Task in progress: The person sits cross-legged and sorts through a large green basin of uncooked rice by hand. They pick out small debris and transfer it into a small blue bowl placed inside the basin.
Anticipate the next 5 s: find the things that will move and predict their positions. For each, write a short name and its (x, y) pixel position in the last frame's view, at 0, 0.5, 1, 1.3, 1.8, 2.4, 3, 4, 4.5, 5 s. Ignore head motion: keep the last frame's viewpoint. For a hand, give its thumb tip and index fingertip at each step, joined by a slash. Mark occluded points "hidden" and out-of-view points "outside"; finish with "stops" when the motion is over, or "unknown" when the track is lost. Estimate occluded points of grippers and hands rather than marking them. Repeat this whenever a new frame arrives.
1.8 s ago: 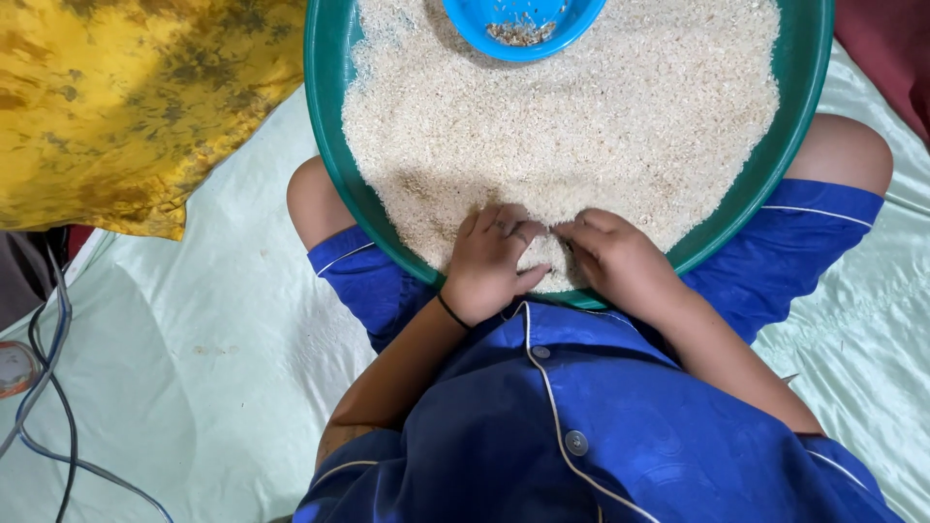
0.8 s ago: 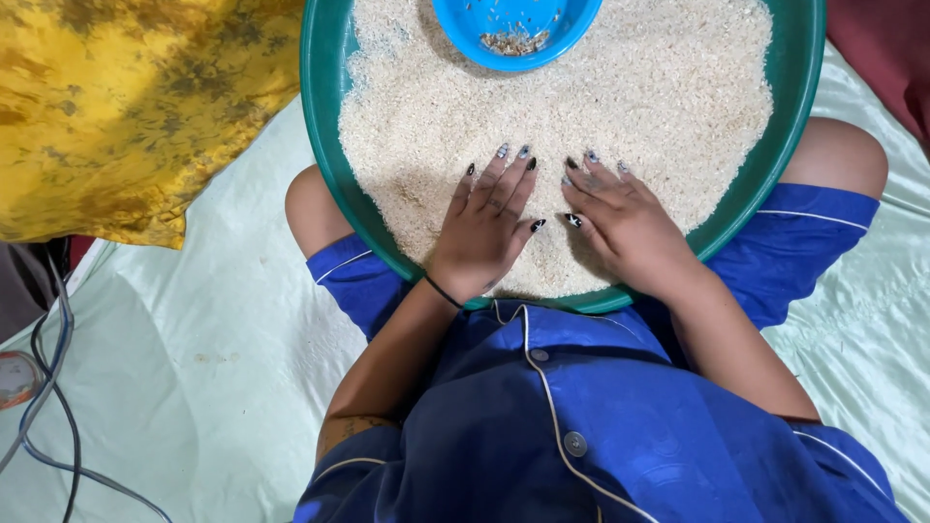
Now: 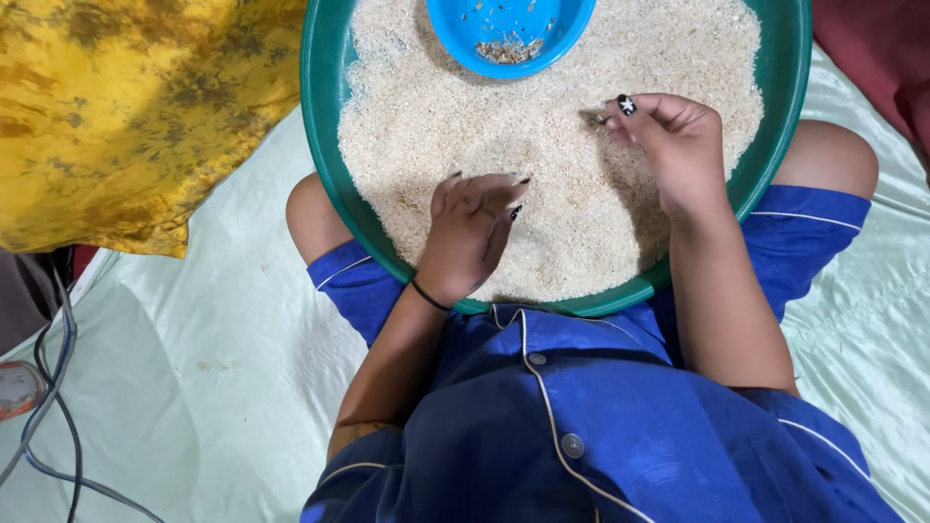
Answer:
uncooked white rice: (549, 145) (549, 145) (549, 145) (549, 145) (549, 145) (549, 145) (549, 145) (549, 145) (538, 102) (545, 114)
left hand: (508, 213)/(525, 190) (516, 209)/(529, 185) (517, 180)/(531, 134) (509, 175)/(515, 144) (547, 126)/(540, 104) (530, 151)/(530, 145) (527, 147)/(530, 136) (492, 127)/(477, 93) (491, 79)/(472, 69) (451, 83)/(467, 69)
right hand: (624, 110)/(618, 101) (608, 138)/(605, 132) (619, 125)/(611, 117) (606, 126)/(607, 125) (632, 120)/(626, 113) (625, 105)/(605, 96) outside (600, 39)/outside (587, 76)/(575, 72) (625, 63)/(593, 70)

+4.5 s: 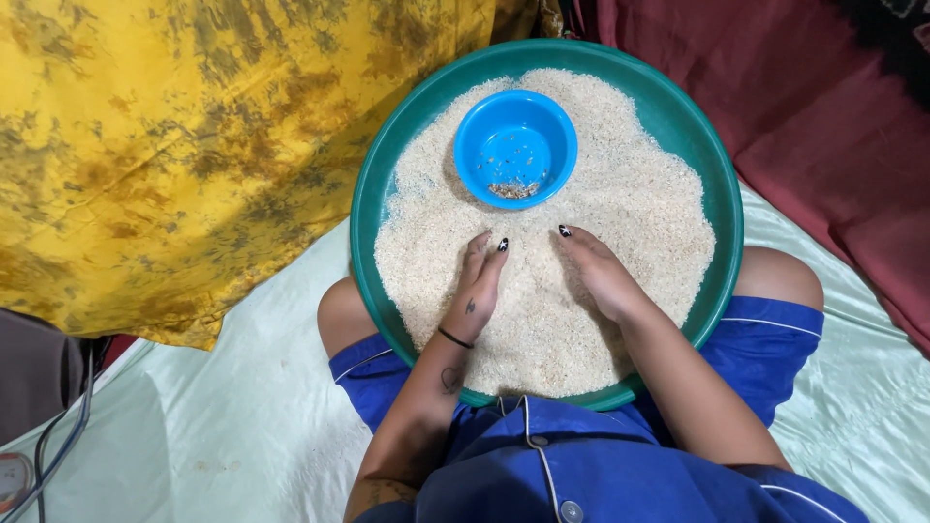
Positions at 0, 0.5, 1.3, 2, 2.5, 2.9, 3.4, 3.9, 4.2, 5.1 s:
uncooked white rice: (538, 254) (544, 261) (547, 264) (546, 275) (546, 283) (548, 280) (550, 268) stops
left hand: (500, 239)/(485, 227) (467, 237)/(480, 225) (536, 365)/(540, 344) (520, 378)/(519, 374) (533, 352)/(538, 327) (509, 316)/(512, 281) (509, 333)/(524, 306) (511, 334)/(520, 284) (555, 349)/(553, 340) (528, 309)/(539, 304)
right hand: (577, 235)/(568, 230) (607, 225)/(582, 229) (558, 352)/(537, 326) (591, 372)/(568, 363) (560, 346)/(548, 324) (605, 295)/(586, 260) (565, 348)/(564, 339) (561, 344)/(565, 340) (571, 335)/(569, 328) (585, 310)/(540, 303)

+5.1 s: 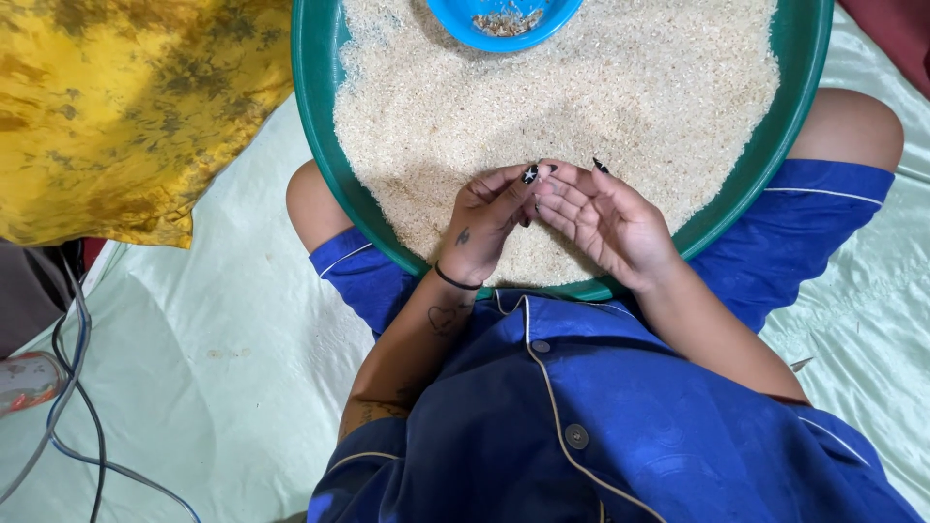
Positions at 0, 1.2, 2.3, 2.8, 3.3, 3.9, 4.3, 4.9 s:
uncooked white rice: (555, 119) (555, 119) (543, 128) (532, 144) (545, 118) stops
left hand: (527, 174)/(540, 168) (529, 157)/(534, 150) (531, 155)/(524, 114) (454, 146)/(473, 127) (477, 144)/(494, 127) (530, 172)/(527, 165) (525, 172)/(526, 167) (526, 165)/(528, 165)
right hand: (597, 172)/(542, 166) (590, 177)/(562, 159) (548, 173)/(565, 92) (611, 126)/(579, 94) (625, 121)/(630, 71) (577, 170)/(567, 161) (575, 165)/(571, 158) (612, 131)/(594, 122)

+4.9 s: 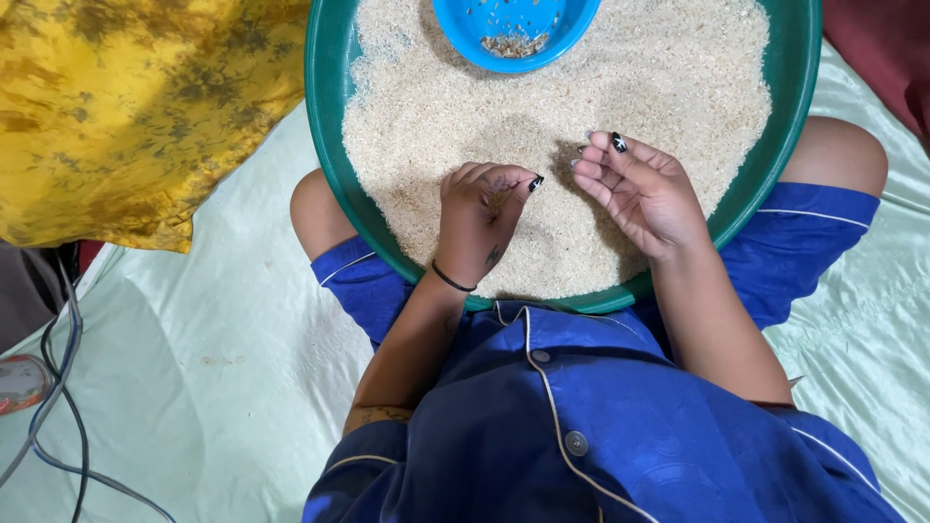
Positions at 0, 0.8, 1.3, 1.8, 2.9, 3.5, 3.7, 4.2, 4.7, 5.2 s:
uncooked white rice: (554, 139) (554, 139) (554, 139) (557, 83) (567, 103) (563, 124) (563, 119) (555, 142) (556, 152) (559, 140)
left hand: (531, 182)/(533, 182) (528, 181)/(534, 191) (484, 104)/(455, 81) (503, 49)/(504, 54) (551, 245)/(544, 225) (535, 197)/(543, 141) (513, 178)/(525, 114) (537, 295)/(527, 283) (531, 192)/(530, 177) (552, 293)/(535, 279)
right hand: (614, 151)/(597, 143) (698, 19)/(593, 29) (646, 23)/outside (616, 50)/(588, 35) (589, 223)/(572, 209) (596, 175)/(595, 140) (621, 157)/(611, 123) (562, 286)/(558, 283) (589, 183)/(593, 178) (556, 284)/(551, 273)

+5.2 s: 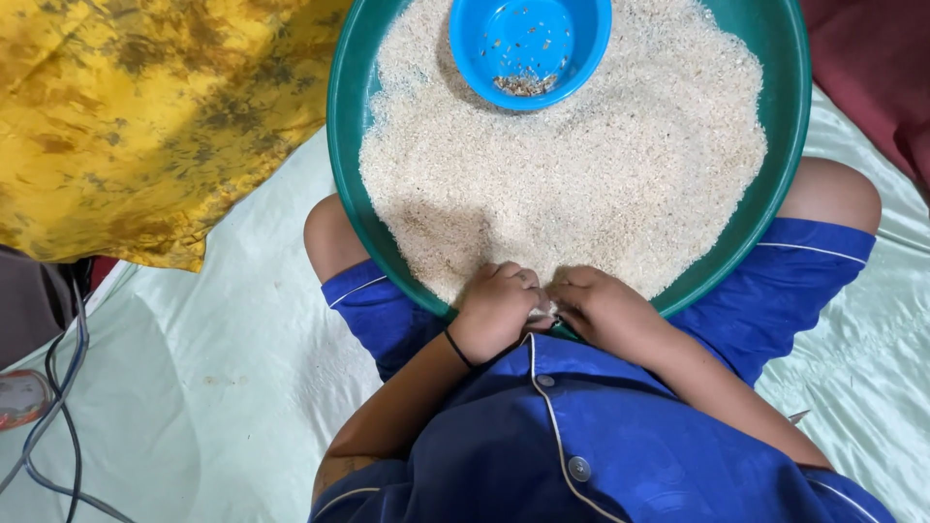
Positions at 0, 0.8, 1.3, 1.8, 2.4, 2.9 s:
uncooked white rice: (558, 177) (549, 167) (554, 163) (555, 154) stops
left hand: (550, 323)/(534, 309) (512, 141)/(521, 110) (492, 174)/(513, 160) (535, 185)/(542, 161) (551, 193)/(547, 197) (536, 195)/(547, 162)
right hand: (555, 314)/(550, 303) (593, 143)/(581, 117) (616, 141)/(584, 117) (608, 161)/(596, 130) (601, 196)/(577, 145) (601, 194)/(574, 164)

